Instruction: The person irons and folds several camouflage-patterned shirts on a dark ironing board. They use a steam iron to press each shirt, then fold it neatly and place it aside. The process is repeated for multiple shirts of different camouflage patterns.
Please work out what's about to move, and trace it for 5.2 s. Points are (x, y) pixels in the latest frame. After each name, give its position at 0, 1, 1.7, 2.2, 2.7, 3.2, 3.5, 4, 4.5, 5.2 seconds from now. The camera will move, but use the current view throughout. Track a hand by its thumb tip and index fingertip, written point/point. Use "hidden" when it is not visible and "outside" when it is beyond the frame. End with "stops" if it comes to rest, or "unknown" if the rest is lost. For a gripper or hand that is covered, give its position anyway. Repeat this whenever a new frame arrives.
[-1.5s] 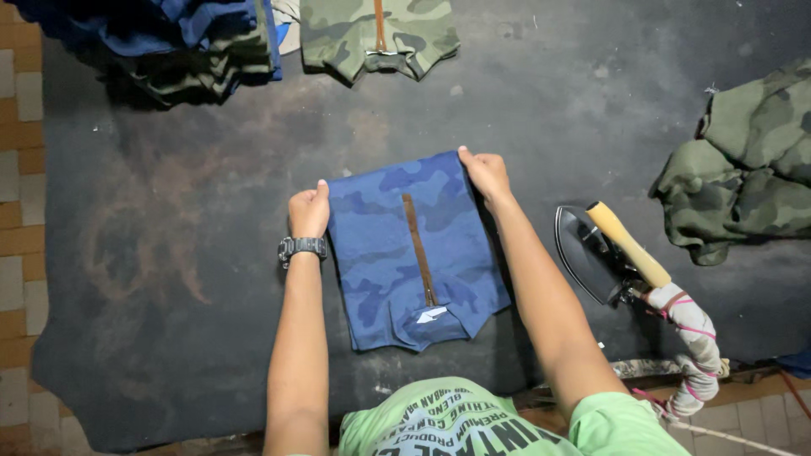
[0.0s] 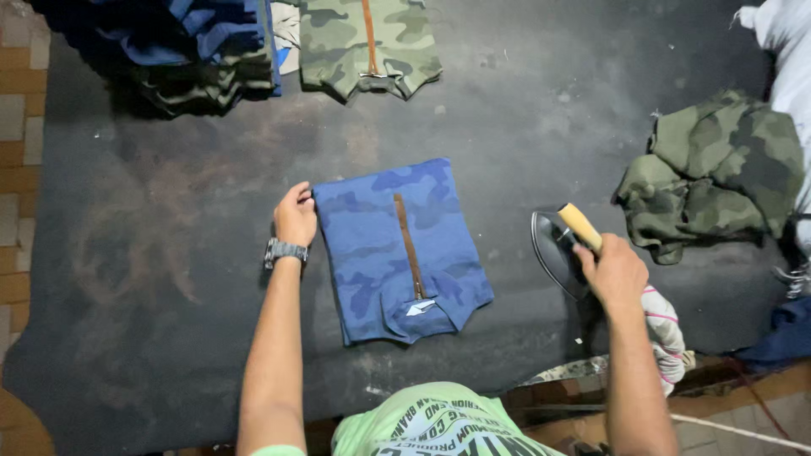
blue camouflage zip shirt: (400, 251) (400, 251) (400, 251) (400, 251) (400, 251) (400, 251) (400, 251) (395, 251) (384, 24) (364, 14)
steam iron with wooden handle: (568, 251) (349, 203) (369, 230) (385, 308) (430, 257) (540, 283) (580, 250) stops
left hand: (308, 202)/(304, 185) (292, 139)/(286, 131) (374, 322)/(365, 330) (299, 343)/(287, 344) (335, 358)/(319, 351) (366, 271)/(349, 254) (348, 239)/(318, 218) (357, 265)/(352, 267) (326, 31)/(331, 15) (318, 54)/(292, 45)
right hand: (576, 243)/(606, 237) (355, 202)/(364, 176) (377, 228)/(382, 203) (400, 329)/(396, 309) (441, 271)/(448, 242) (552, 276)/(568, 264) (479, 273)/(496, 257) (451, 255)/(457, 248) (474, 47)/(480, 30) (437, 85)/(458, 73)

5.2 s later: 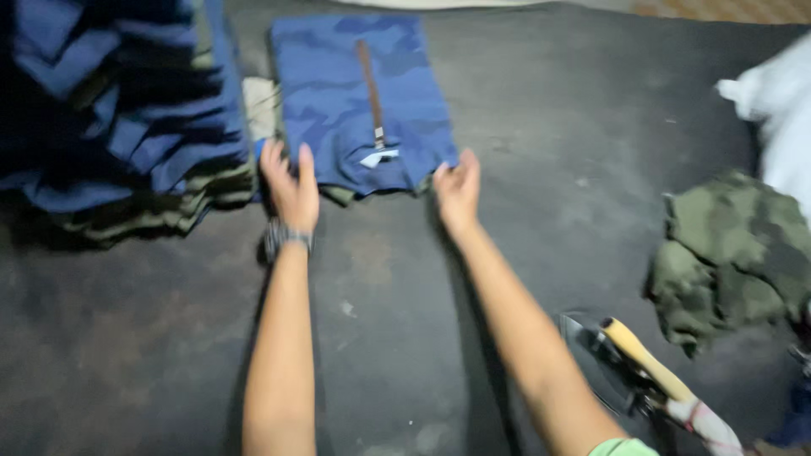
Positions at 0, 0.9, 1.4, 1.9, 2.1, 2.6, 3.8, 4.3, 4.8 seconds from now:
blue camouflage zip shirt: (365, 104) (347, 103) stops
green camouflage shirt: (732, 260) (732, 260) (720, 254) outside outside outside (462, 404) (432, 360) (440, 414)
left hand: (306, 148)/(270, 134) (368, 409)/(344, 396) (375, 429)/(355, 421) (393, 443)/(369, 415) outside/(303, 445) (219, 454)/(226, 407) outside outside outside
right hand: (443, 165)/(463, 148) (671, 291)/(704, 270) (774, 276)/(774, 264) outside outside outside (626, 371)/(583, 357) (559, 388)/(575, 376) (596, 408)/(592, 407)

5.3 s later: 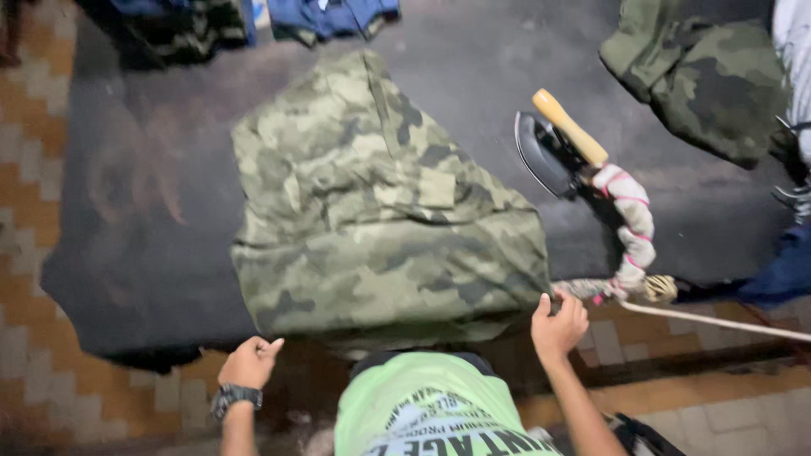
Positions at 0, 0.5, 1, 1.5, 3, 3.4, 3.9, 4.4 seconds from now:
green camouflage shirt: (380, 215) (345, 207) (335, 188) (336, 191) (353, 204) (355, 219) (353, 217) (335, 220)
left hand: (281, 335)/(266, 348) (326, 190)/(324, 188) (103, 184)/(73, 178) (316, 81)/(309, 90) (198, 182)/(197, 172) (233, 204)/(221, 197) (248, 184)/(241, 174) (249, 179)/(245, 169)
right hand: (541, 292)/(551, 289) (390, 169)/(377, 160) (471, 55)/(462, 44) (362, 68)/(369, 70) (467, 122)/(464, 119) (457, 117)/(457, 116) (486, 230)/(472, 210) (412, 202)/(425, 175)

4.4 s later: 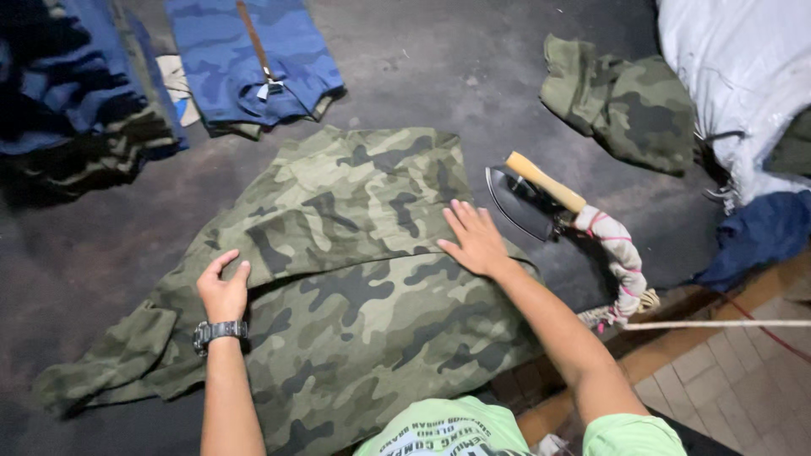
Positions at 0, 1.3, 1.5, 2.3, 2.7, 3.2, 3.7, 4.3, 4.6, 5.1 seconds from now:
green camouflage shirt: (361, 281) (380, 276) (379, 278) (378, 285) (367, 266) (366, 279) (367, 279) (379, 269) (370, 271) (346, 293)
left hand: (248, 263)/(238, 253) (200, 330)/(157, 322) (127, 360)/(114, 352) (247, 263)/(236, 254) (188, 252)/(180, 252) (184, 253)/(180, 254) (192, 248)/(185, 246) (445, 210)/(435, 188) (465, 175)/(448, 171) (355, 197)/(357, 195)
right hand: (439, 242)/(443, 211) (419, 242)/(422, 208) (416, 288)/(418, 260) (479, 249)/(464, 241) (442, 185)/(453, 182) (359, 232)/(364, 207) (548, 306)/(563, 287) (549, 324)/(552, 321) (533, 361)/(534, 353) (480, 447)/(475, 420)

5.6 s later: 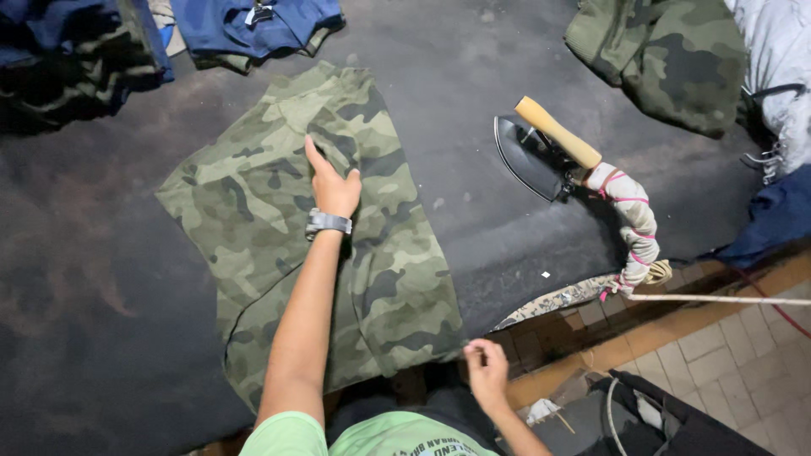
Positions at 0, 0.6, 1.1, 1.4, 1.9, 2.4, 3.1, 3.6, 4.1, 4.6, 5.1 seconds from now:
green camouflage shirt: (323, 234) (323, 240) (330, 244) (325, 236) (339, 244) (332, 245) (324, 249) (322, 249) (325, 235) (324, 236) (334, 242)
left hand: (359, 173)/(314, 139) (386, 136)/(365, 109) (361, 200)/(347, 174) (281, 361)/(253, 348) (314, 394)/(320, 393) (241, 257)/(239, 276) (296, 197)/(288, 196) (302, 168)/(299, 160) (282, 151)/(273, 140) (237, 162)/(226, 162) (239, 165)/(226, 163)
right hand: (472, 345)/(477, 343) (476, 341)/(479, 339) (483, 337)/(488, 333) (461, 342)/(473, 335) (354, 444)/(349, 417) (343, 417)/(353, 413) (371, 328)/(375, 322) (321, 213)/(319, 169) (335, 190)/(334, 172) (317, 176)/(331, 175) (333, 136)/(346, 107)

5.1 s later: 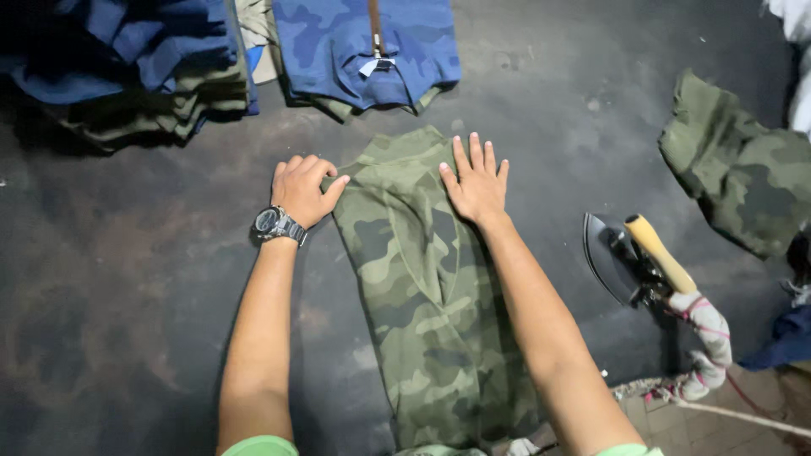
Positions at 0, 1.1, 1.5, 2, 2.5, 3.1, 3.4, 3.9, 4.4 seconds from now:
green camouflage shirt: (431, 285) (436, 290) (435, 290) (429, 270) (430, 285) (426, 266) (428, 264) (413, 255) (437, 309)
left hand: (345, 180)/(332, 175) (388, 404)/(376, 403) (378, 399)/(368, 396) (397, 407)/(390, 400) (399, 410)/(397, 397) (406, 407)/(398, 394) (403, 399)/(383, 381) (405, 395)/(397, 382) outside/(406, 447)
right hand: (444, 169)/(460, 140) (516, 374)/(516, 372) (519, 363)/(516, 359) (491, 367)/(489, 361) (475, 390)/(483, 371) (427, 398)/(435, 377) (438, 404)/(443, 393) (464, 382)/(475, 375) (492, 442)/(500, 407)

